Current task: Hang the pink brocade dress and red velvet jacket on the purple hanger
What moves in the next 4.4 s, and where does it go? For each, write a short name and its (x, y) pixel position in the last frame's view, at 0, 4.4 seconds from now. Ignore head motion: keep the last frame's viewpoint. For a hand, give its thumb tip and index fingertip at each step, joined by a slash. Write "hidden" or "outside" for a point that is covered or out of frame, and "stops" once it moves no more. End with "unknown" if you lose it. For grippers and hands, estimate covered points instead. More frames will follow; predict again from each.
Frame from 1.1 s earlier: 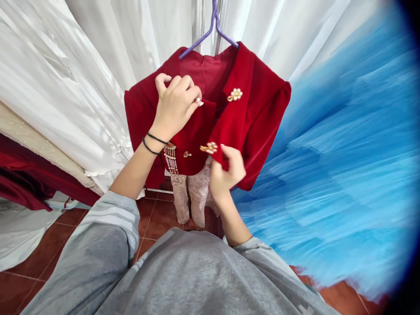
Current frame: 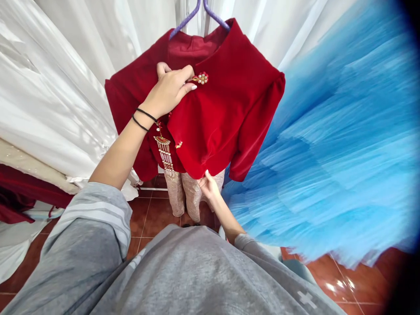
pink brocade dress: (189, 194) (205, 205)
left hand: (195, 86)/(192, 89) (174, 208)/(175, 213)
right hand: (201, 171)/(203, 174) (237, 176)/(233, 179)

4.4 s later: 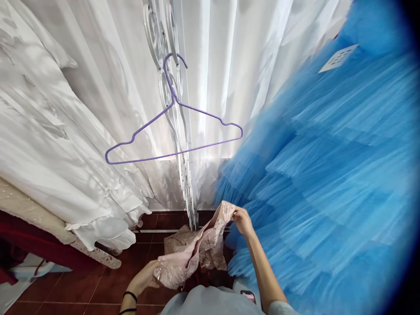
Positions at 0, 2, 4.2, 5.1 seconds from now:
pink brocade dress: (196, 249) (197, 198) (186, 194) (181, 191)
left hand: (167, 254)/(169, 261) (157, 199)/(158, 188) unknown
right hand: (231, 212)/(228, 216) (222, 128)/(234, 132) (230, 132)/(228, 129) (236, 156)/(240, 145)

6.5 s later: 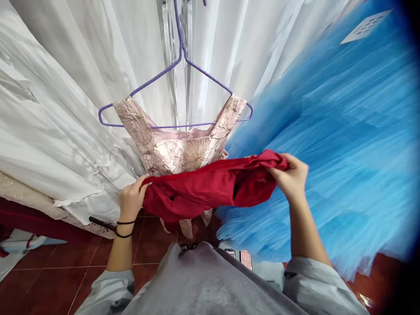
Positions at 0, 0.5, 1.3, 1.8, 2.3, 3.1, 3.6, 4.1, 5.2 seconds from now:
red velvet jacket: (207, 188) (185, 205) (155, 236) (85, 228) (44, 180) hidden (131, 126) (131, 136) (143, 153)
left hand: (145, 182)/(146, 176) (137, 167)/(135, 168) (124, 197)/(129, 200) (53, 243)/outside outside (59, 20)/(87, 46) (121, 104)/(118, 101) (98, 93)/(112, 108) (165, 91)/(155, 92)
right hand: (271, 164)/(271, 157) (227, 176)/(228, 159) (151, 221)/(138, 200) (94, 160)/(81, 170) (74, 134)/(65, 129) unknown

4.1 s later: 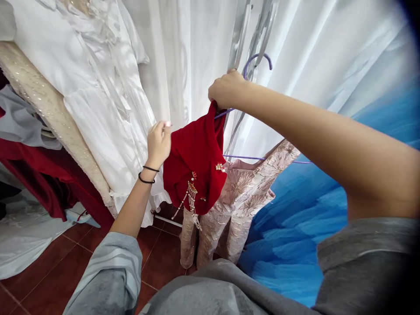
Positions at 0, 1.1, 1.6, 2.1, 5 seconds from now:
red velvet jacket: (196, 162) (192, 172) (192, 168) (209, 159) (225, 155)
left hand: (173, 123)/(177, 133) (219, 125)/(212, 126) (219, 123)/(209, 123) (227, 120)/(208, 122) unknown
right hand: (219, 104)/(220, 101) (225, 177)/(223, 175) unknown

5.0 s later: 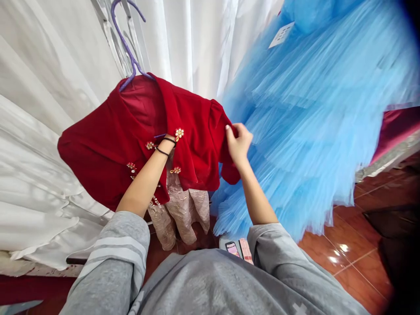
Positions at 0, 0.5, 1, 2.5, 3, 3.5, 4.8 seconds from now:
red velvet jacket: (154, 136) (145, 138) (150, 146) (149, 153) (149, 167) (151, 160) (160, 143)
right hand: (224, 129)/(224, 134) (174, 145)/(180, 145) (174, 153)/(182, 160) (166, 78)/(169, 82) (164, 108)/(169, 86) (189, 124)/(186, 130) (207, 178)/(207, 183)

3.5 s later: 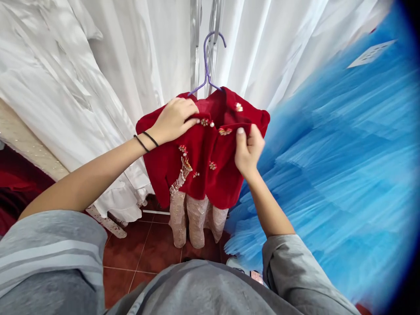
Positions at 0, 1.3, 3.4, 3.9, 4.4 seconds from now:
red velvet jacket: (202, 149) (202, 140) hidden hidden (200, 238)
pink brocade dress: (196, 219) (196, 219) (196, 219) (196, 219) (201, 177)
left hand: (193, 120)/(197, 121) (191, 149)/(190, 152) unknown
right hand: (241, 127)/(235, 133) (235, 187)/(234, 192) unknown

